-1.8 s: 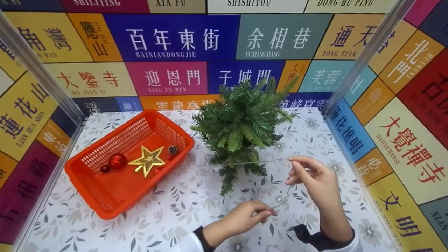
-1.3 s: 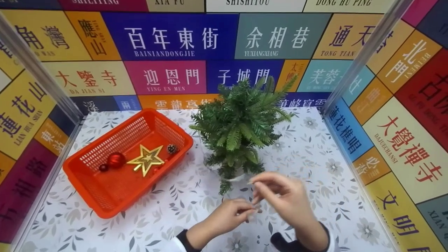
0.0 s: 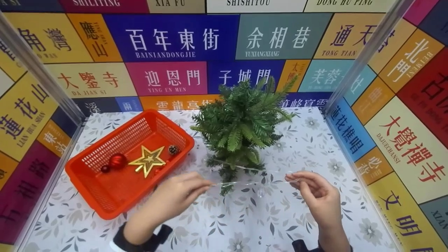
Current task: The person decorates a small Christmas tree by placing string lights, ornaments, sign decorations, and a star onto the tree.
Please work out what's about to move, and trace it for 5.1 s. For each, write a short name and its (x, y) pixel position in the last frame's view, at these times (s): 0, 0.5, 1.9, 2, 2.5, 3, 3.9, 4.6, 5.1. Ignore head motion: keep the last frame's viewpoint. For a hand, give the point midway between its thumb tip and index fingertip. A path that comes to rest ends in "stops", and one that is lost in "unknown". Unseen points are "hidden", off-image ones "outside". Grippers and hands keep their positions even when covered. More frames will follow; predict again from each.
thin wire string lights: (252, 176) (256, 159) (286, 130) (286, 130) (281, 131) (255, 154) (236, 163) (231, 158) (222, 143)
left hand: (217, 185) (234, 122) (293, 58) (298, 59) (275, 57) (235, 64) (222, 109) (231, 115) (202, 107)
right hand: (300, 175) (301, 154) (305, 104) (305, 104) (289, 104) (279, 101) (291, 137) (283, 159) (281, 161)

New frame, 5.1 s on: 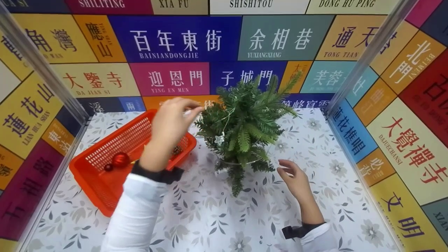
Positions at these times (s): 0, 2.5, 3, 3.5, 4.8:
left hand: (205, 106) (183, 148) (183, 148) (182, 148) (165, 125)
right hand: (282, 161) (251, 170) unknown

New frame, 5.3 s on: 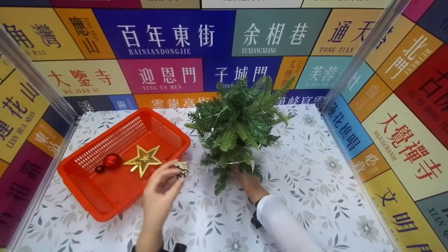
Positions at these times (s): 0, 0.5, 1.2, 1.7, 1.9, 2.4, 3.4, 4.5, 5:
pine cone ornament: (181, 169) (204, 183) (215, 195) (217, 197) (219, 199) (222, 195) (225, 205) (215, 199) (216, 199)
left hand: (186, 171) (210, 185) (219, 202) (222, 206) (222, 206) (217, 194) (227, 197) (217, 189) (219, 190)

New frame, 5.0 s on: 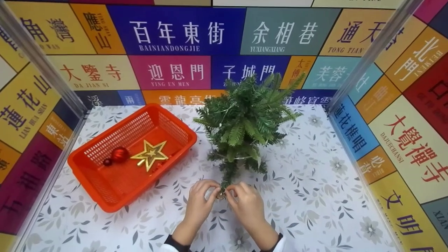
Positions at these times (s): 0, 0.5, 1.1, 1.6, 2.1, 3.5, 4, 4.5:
left hand: (224, 185) (227, 188) (227, 184) (226, 188) (225, 188) (182, 154) (169, 139) (177, 152)
right hand: (232, 187) (235, 192) (236, 185) (232, 190) (250, 171) (246, 162) stops

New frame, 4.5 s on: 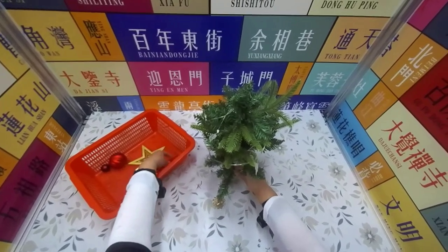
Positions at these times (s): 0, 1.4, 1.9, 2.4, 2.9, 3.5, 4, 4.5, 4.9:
red pointed finial ornament: hidden (152, 146) (155, 155) (174, 178) (193, 188) (199, 191) (199, 191) (201, 190) (211, 191)
left hand: (176, 158) (158, 136) (157, 144) (170, 164) (189, 172) (193, 175) (193, 175) (194, 179) (204, 185)
right hand: (242, 168) (249, 170) (246, 176) (239, 176) (234, 173) (228, 205) (229, 206) (240, 198) (245, 186)

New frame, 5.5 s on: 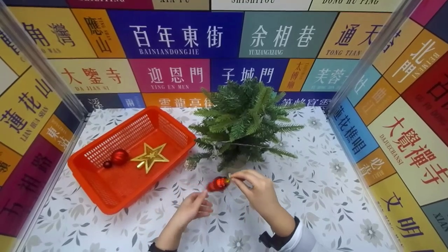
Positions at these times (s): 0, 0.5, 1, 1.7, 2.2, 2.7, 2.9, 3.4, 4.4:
red pointed finial ornament: (217, 185) (232, 188) (238, 197) (219, 181) (224, 188) stops
left hand: (212, 189) (233, 180) (234, 178) (220, 167) (223, 171) (220, 171) (220, 172) (213, 171) (146, 144)
right hand: (236, 175) (241, 175) (235, 175) (226, 163) (230, 169) (245, 170) (246, 167) (243, 164) (243, 162)

